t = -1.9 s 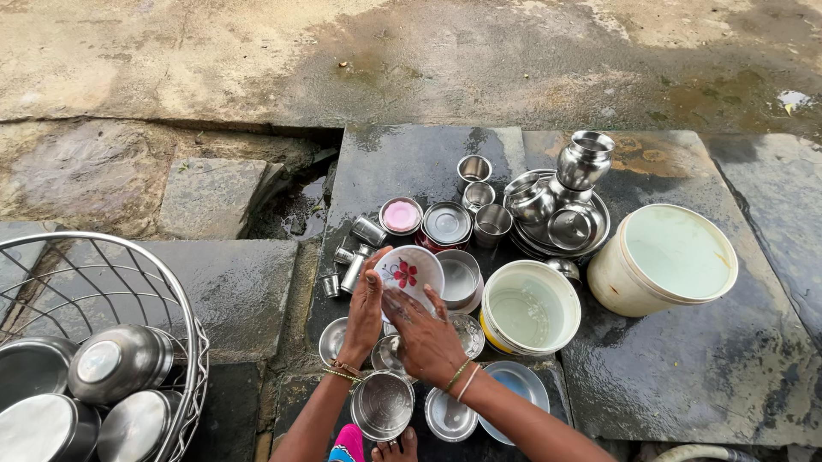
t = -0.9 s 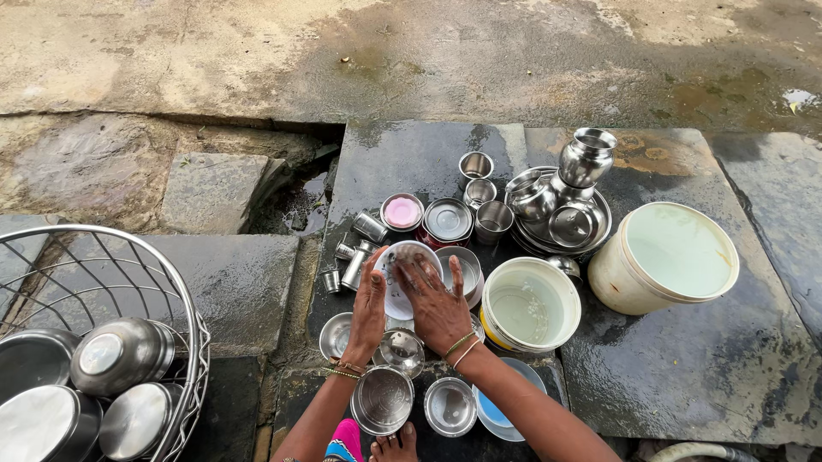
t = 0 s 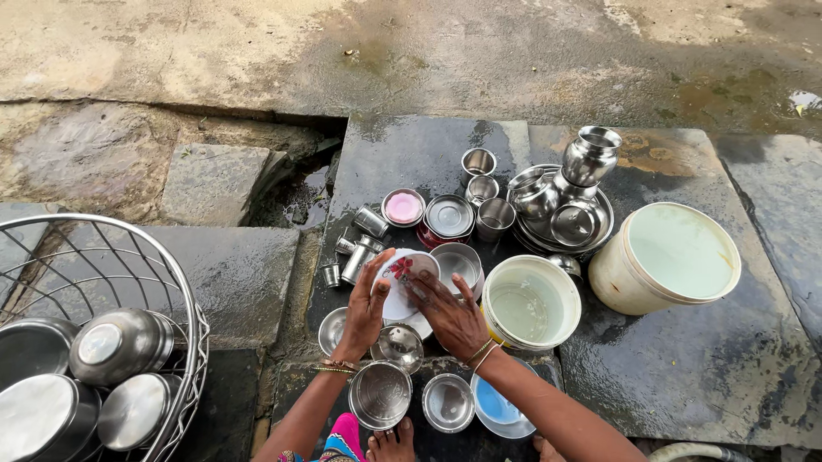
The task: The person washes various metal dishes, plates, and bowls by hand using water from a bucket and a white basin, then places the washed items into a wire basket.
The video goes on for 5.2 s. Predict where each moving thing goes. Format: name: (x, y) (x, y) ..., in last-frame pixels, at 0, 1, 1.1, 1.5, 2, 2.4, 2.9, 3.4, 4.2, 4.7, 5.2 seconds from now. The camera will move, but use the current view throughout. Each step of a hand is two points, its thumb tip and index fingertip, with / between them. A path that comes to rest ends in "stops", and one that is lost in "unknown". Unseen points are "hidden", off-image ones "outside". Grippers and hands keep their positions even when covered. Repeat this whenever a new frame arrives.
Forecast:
white bowl with red flower: (405, 284) (403, 282) (397, 281) (403, 281) (405, 288) (398, 304) (412, 295) (416, 324) (427, 281) (435, 307) (447, 334)
straight-sided steel pot: (459, 269) (459, 269) (459, 269) (459, 269) (459, 269) (459, 269) (459, 269) (459, 269) (459, 269) (459, 269) (442, 263)
small soapy scrubber: (416, 278) (399, 303) (395, 309) (412, 299) (420, 271) (414, 281) (410, 306) (421, 294) (430, 317) (436, 332) (450, 344)
left hand: (387, 283)/(389, 252) (374, 277)/(391, 248) (372, 271)/(388, 246) (386, 262)/(394, 247) (393, 275)/(400, 245) (388, 287)/(398, 259) (402, 287)/(399, 256) (407, 298)/(417, 277) (408, 268)/(414, 248) (432, 265)/(428, 250) (437, 281)/(442, 283)
right hand: (434, 310)/(411, 288) (400, 334)/(387, 300) (403, 337)/(386, 306) (415, 316)/(402, 299) (435, 305)/(411, 275) (435, 310)/(408, 289) (415, 329)/(405, 308) (436, 318)/(413, 294) (409, 333)/(402, 305) (431, 332)/(435, 319) (446, 352)/(445, 339)

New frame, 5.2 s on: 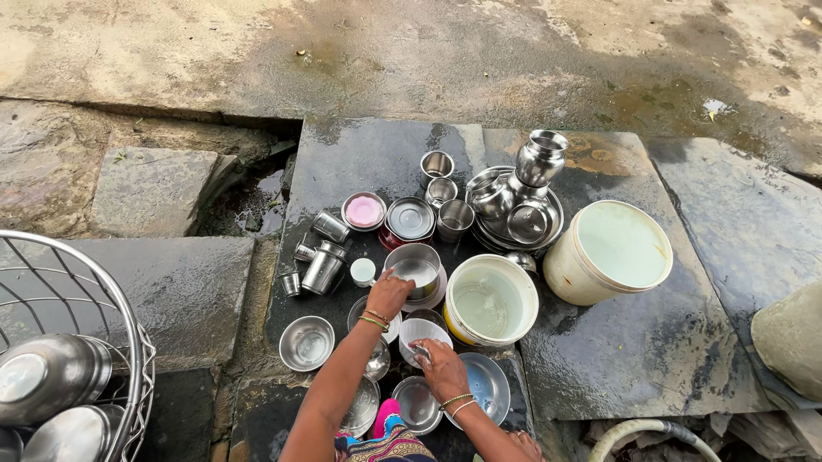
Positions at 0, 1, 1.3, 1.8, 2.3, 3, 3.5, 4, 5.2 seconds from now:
white bowl with red flower: (423, 341) (442, 341) stops
straight-sided steel pot: (412, 271) (381, 269) (401, 307) (390, 295) (385, 287) (414, 302) (410, 311) (413, 324) (401, 318)
small soapy scrubber: (420, 350) (444, 303) (420, 269) (410, 287) (375, 267) (395, 280) (390, 278) hidden hidden
left hand: (403, 288)/(408, 290) (338, 268)/(351, 260) (355, 284)/(372, 278) (334, 279)/(351, 266) (331, 258)/(354, 285) (333, 281)/(378, 267) (350, 279)/(372, 308) (352, 276)/(367, 278) (372, 301)/(373, 269)
right hand: (416, 358)/(414, 345) (442, 301)/(445, 283) (393, 299)/(414, 256) (385, 330)/(405, 278) (370, 316)/(361, 267) (363, 343)/(388, 271) (374, 314)/(368, 264) (452, 286)/(432, 293) (407, 324)/(395, 304)

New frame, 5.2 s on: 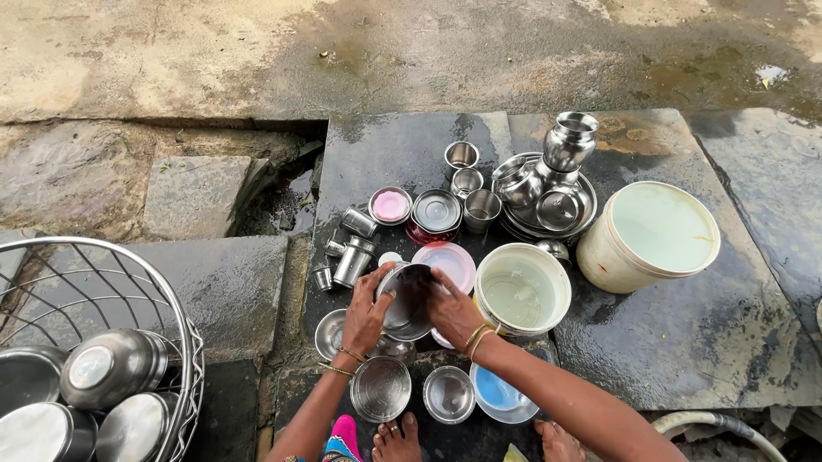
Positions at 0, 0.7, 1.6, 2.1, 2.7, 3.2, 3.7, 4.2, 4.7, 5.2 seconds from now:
straight-sided steel pot: (408, 302) (405, 298) (382, 281) (387, 286) (386, 285) (385, 287) (399, 281) (415, 281) (434, 288) (426, 303)
steel bowl with blue soap: (506, 386) (506, 386) (506, 386) (498, 376) (560, 365) (614, 343) (616, 358) stops
small soapy scrubber: hidden hidden (589, 347) (580, 380) stops
left hand: (389, 295)/(390, 264) (390, 285)/(391, 257) (357, 279)/(357, 254) (361, 275)/(361, 261) (358, 278)/(356, 269) (356, 284)/(353, 277) (388, 294)/(392, 291) (406, 299)/(415, 294) (421, 280)/(428, 274) (412, 271)/(422, 263)
right hand: (427, 318)/(414, 299) (409, 337)/(401, 317) (589, 341)/(583, 335) (463, 347)/(463, 340) (581, 353)/(583, 341) (629, 358)/(632, 356) (555, 274)/(540, 275) (505, 275)/(500, 280) (415, 235)/(407, 248) (510, 265)/(503, 269)

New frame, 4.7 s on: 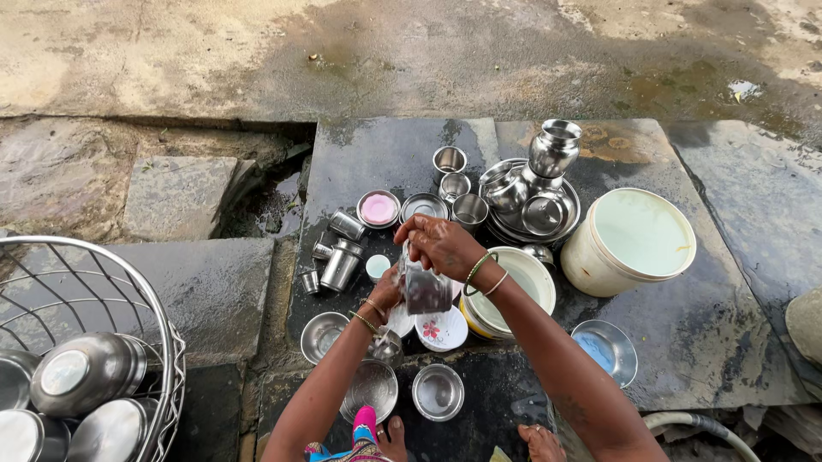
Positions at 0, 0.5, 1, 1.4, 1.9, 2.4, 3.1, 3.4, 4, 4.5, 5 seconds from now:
straight-sided steel pot: (425, 282) (418, 296) (417, 297) (414, 295) (407, 284) (367, 322) (510, 251) (501, 278) (493, 293) (502, 290) (506, 286)
small shiny steel bowl: (381, 345) (381, 345) (381, 345) (381, 345) (381, 345) (329, 349) (339, 296) (344, 298) stops
left hand: (412, 274)/(419, 268) (405, 265)/(415, 257) (394, 273)/(394, 266) (381, 291)/(379, 282) (332, 309)/(335, 297) (326, 319)/(333, 302) (327, 298)/(317, 296) (338, 284)/(321, 273) (479, 293)/(485, 277) (496, 277)/(485, 267) (499, 262)/(486, 257)
right hand: (410, 228)/(401, 241) (500, 261)/(493, 265) (442, 242)/(438, 256) (442, 328)/(433, 324) (431, 322)/(416, 313) (398, 335)/(396, 331) (550, 261)/(528, 253) (535, 256)/(524, 269) (487, 316)/(486, 304) (484, 318)/(484, 308) (486, 307)/(484, 293)

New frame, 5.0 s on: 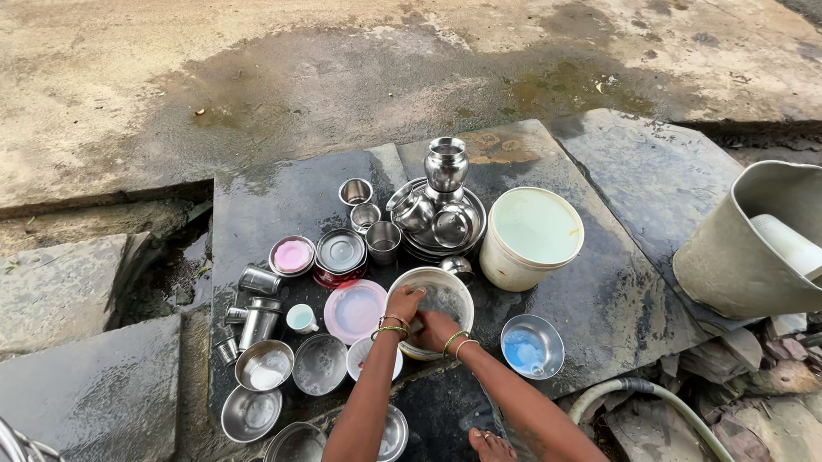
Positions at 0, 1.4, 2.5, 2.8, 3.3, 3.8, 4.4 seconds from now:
straight-sided steel pot: (434, 312) (430, 300) (451, 291) (450, 291) (447, 291) (426, 347) (436, 285)
left hand: (423, 289)/(411, 286) (409, 290)/(407, 269) (422, 298)/(414, 278) (416, 295)/(415, 274) (423, 298)/(412, 275) (403, 290)/(424, 285) (399, 264)/(411, 268)
right hand: (417, 338)/(413, 324) (429, 339)/(417, 325) (442, 331)/(439, 323) (446, 329)/(447, 328) (441, 335)/(443, 333) (456, 333)/(438, 329) (463, 278)/(454, 278)

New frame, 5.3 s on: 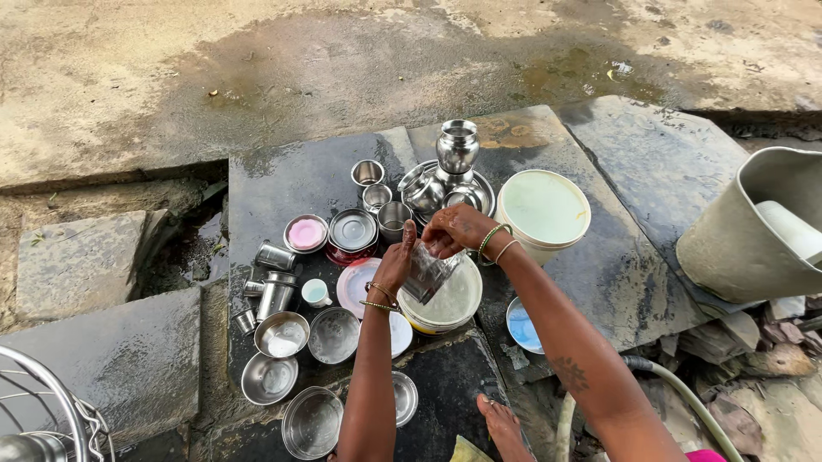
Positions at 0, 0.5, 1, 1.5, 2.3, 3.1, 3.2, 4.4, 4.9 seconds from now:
straight-sided steel pot: (429, 268) (441, 268) (450, 235) (430, 253) (312, 315) outside outside outside outside
left hand: (408, 228)/(417, 246) (404, 237)/(416, 236) (430, 182)/(420, 188) (435, 312)/(446, 214) (349, 350)/(291, 275) outside outside outside outside
right hand: (432, 217)/(428, 239) (475, 236)/(470, 235) (489, 218)/(475, 230) (458, 226)/(445, 230) (356, 272)/(351, 268) (379, 284)/(374, 278) (380, 284)/(376, 278) (386, 286)/(382, 279) (390, 286)/(385, 280)

